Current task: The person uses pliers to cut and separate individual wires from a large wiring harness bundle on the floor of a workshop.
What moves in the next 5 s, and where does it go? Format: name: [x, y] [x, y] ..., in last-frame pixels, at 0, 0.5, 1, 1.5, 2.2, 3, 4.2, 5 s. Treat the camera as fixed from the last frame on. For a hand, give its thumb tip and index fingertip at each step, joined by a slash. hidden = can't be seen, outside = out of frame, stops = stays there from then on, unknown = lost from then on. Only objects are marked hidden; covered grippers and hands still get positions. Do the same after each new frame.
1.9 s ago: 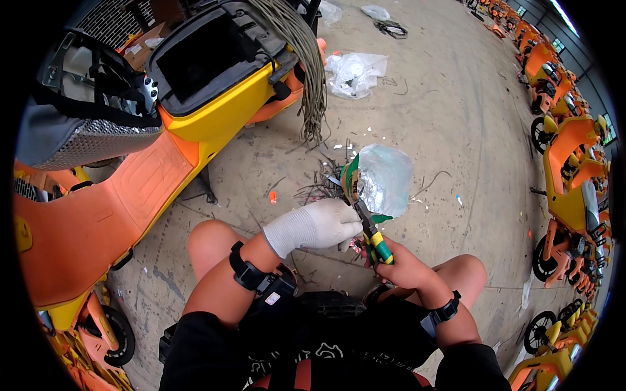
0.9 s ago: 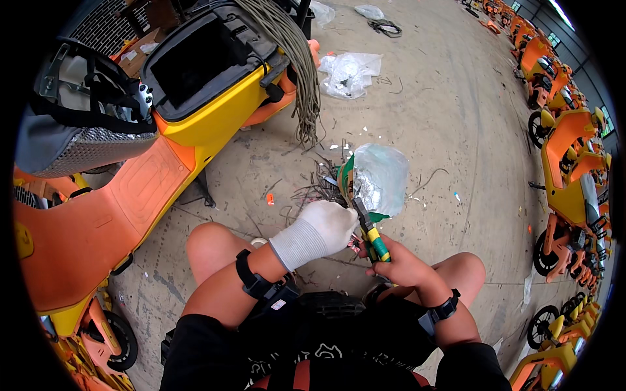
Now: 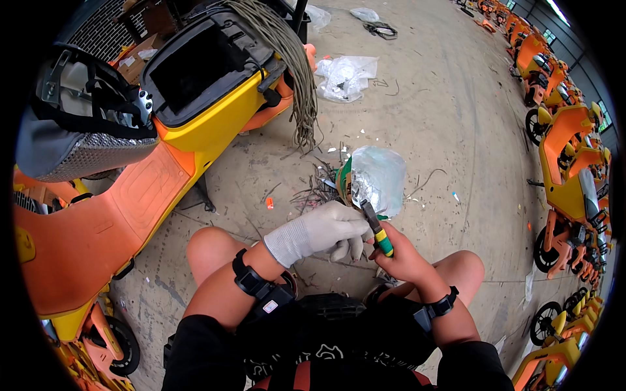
green and yellow handled pliers: [378, 230] [367, 231] [377, 231] [371, 232] [378, 235] [365, 234] stops
bunch of short pink and black wires: [369, 248] [355, 247] [368, 245] [360, 247] [370, 247] [355, 245] stops
left hand: [367, 225]/[367, 243] [348, 224]/[340, 225] [362, 223]/[368, 241] [357, 226]/[351, 227] [363, 223]/[371, 245] [349, 228]/[339, 230] [360, 229]/[351, 239] [352, 223]/[343, 225]
right hand: [374, 256]/[367, 227] [373, 263]/[362, 238] [375, 254]/[370, 227] [376, 262]/[368, 232] [377, 256]/[372, 228] [372, 264]/[365, 235] [376, 261]/[368, 234] [376, 263]/[369, 247]

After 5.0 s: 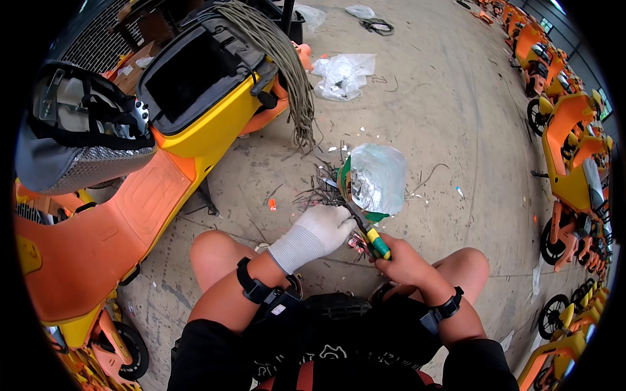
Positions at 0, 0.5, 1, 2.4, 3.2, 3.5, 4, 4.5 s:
green and yellow handled pliers: [370, 233] [381, 236] [371, 230] [375, 230] [375, 231] [369, 230] [370, 231] [384, 235]
left hand: [351, 223]/[343, 225] [363, 224]/[376, 246] [351, 222]/[343, 223] [362, 221]/[366, 240] [363, 230]/[358, 237] [348, 227]/[342, 227] [350, 229]/[344, 226] [364, 222]/[384, 247]
right hand: [377, 262]/[370, 246] [382, 253]/[372, 229] [377, 260]/[370, 241] [382, 260]/[368, 237] [384, 258]/[370, 230] [379, 260]/[368, 231] [378, 261]/[369, 236] [383, 256]/[375, 226]

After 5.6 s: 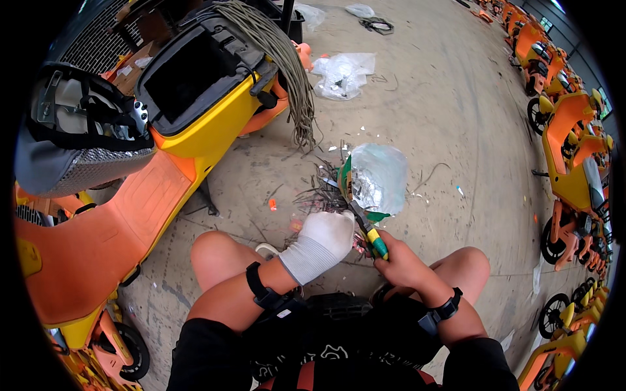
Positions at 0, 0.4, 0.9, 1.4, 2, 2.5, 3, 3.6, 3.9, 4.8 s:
green and yellow handled pliers: [370, 232] [382, 233] [378, 232] [370, 233] [387, 230] [390, 236] [382, 248] [375, 241] [369, 239] [380, 231]
bunch of short pink and black wires: [361, 246] [374, 249] [369, 246] [360, 247] [379, 242] hidden hidden [365, 250] [357, 245] [367, 247]
left hand: [347, 225]/[340, 227] [365, 223]/[375, 245] [365, 227]/[362, 237] [347, 226]/[343, 224] [364, 218]/[374, 231] [369, 226]/[387, 247] [367, 243]/[401, 276] [360, 247]/[358, 254] [341, 238]/[334, 238] [361, 222]/[368, 236]
right hand: [377, 260]/[370, 235] [383, 257]/[374, 228] [384, 257]/[373, 226] [378, 261]/[371, 235] [390, 254]/[376, 224] [388, 256]/[376, 228] [382, 279]/[366, 238] [386, 260]/[371, 230] stops

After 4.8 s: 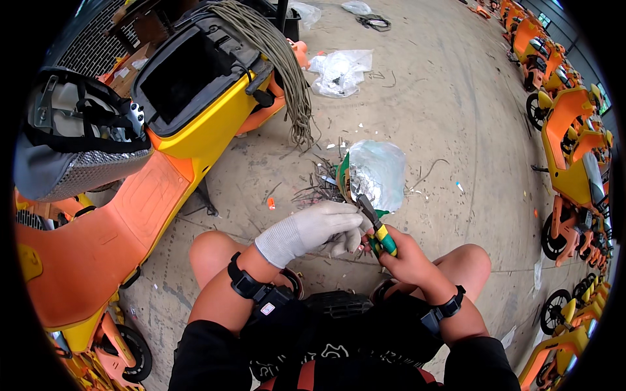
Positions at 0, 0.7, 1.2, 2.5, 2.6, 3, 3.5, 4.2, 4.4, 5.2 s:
green and yellow handled pliers: [379, 229] [376, 231] [375, 232] [380, 238] [380, 238] [384, 234] [373, 233] [368, 237] [370, 235] [375, 232]
left hand: [359, 219]/[366, 234] [359, 230]/[366, 245] [356, 230]/[362, 247] [365, 233]/[369, 252] [366, 233]/[370, 252] [365, 224]/[380, 251] [360, 230]/[358, 243] [347, 238]/[342, 235] [353, 229]/[345, 231] [361, 228]/[358, 241]
right hand: [383, 256]/[366, 232] [382, 258]/[368, 223] [383, 259]/[369, 222] [393, 271]/[364, 249] [392, 271]/[364, 248] [389, 258]/[374, 225] [386, 254]/[371, 222] [376, 264]/[367, 240] [378, 261]/[369, 234] [382, 254]/[371, 221]

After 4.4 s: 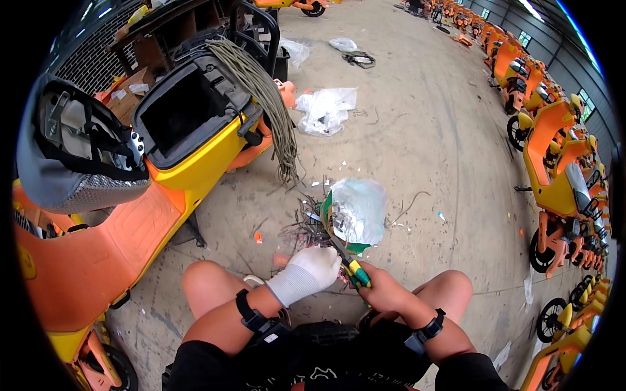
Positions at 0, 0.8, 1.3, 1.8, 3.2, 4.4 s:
green and yellow handled pliers: [352, 267] [355, 263] [351, 269] [359, 259] [359, 271] [346, 281]
left hand: [335, 261]/[328, 263] [342, 259]/[340, 271] [331, 266]/[329, 262] [346, 251]/[345, 261] [348, 272]/[358, 289] [327, 275]/[324, 274]
right hand: [361, 290]/[351, 266] [363, 283]/[352, 253] [356, 293]/[349, 271] [367, 283]/[356, 255] [364, 289]/[350, 261] [347, 299]/[351, 277]

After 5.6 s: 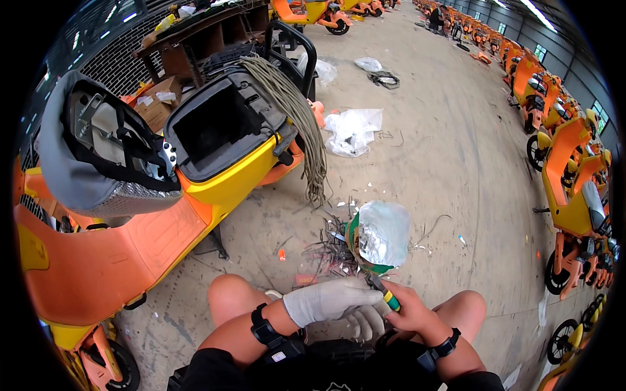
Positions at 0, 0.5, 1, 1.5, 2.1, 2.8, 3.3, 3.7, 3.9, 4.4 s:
green and yellow handled pliers: [385, 294] [370, 292] [368, 292] [372, 294] [389, 298] [378, 288] [366, 294] [368, 300] [369, 301] [376, 287]
left hand: [378, 297]/[385, 317] [354, 295]/[345, 290] [350, 294]/[346, 292] [355, 296]/[349, 292] [374, 296]/[394, 321] [367, 290]/[362, 297] [345, 293]/[340, 293] [350, 297]/[346, 296] [351, 298]/[347, 297] [365, 285]/[359, 296]
right hand: [382, 313]/[376, 284] [379, 310]/[371, 283] [373, 318]/[373, 292] [378, 316]/[375, 294] [383, 314]/[377, 288] [385, 305]/[375, 276] [374, 317]/[371, 289] [368, 319]/[370, 298] [368, 321]/[370, 300] [381, 306]/[376, 276]

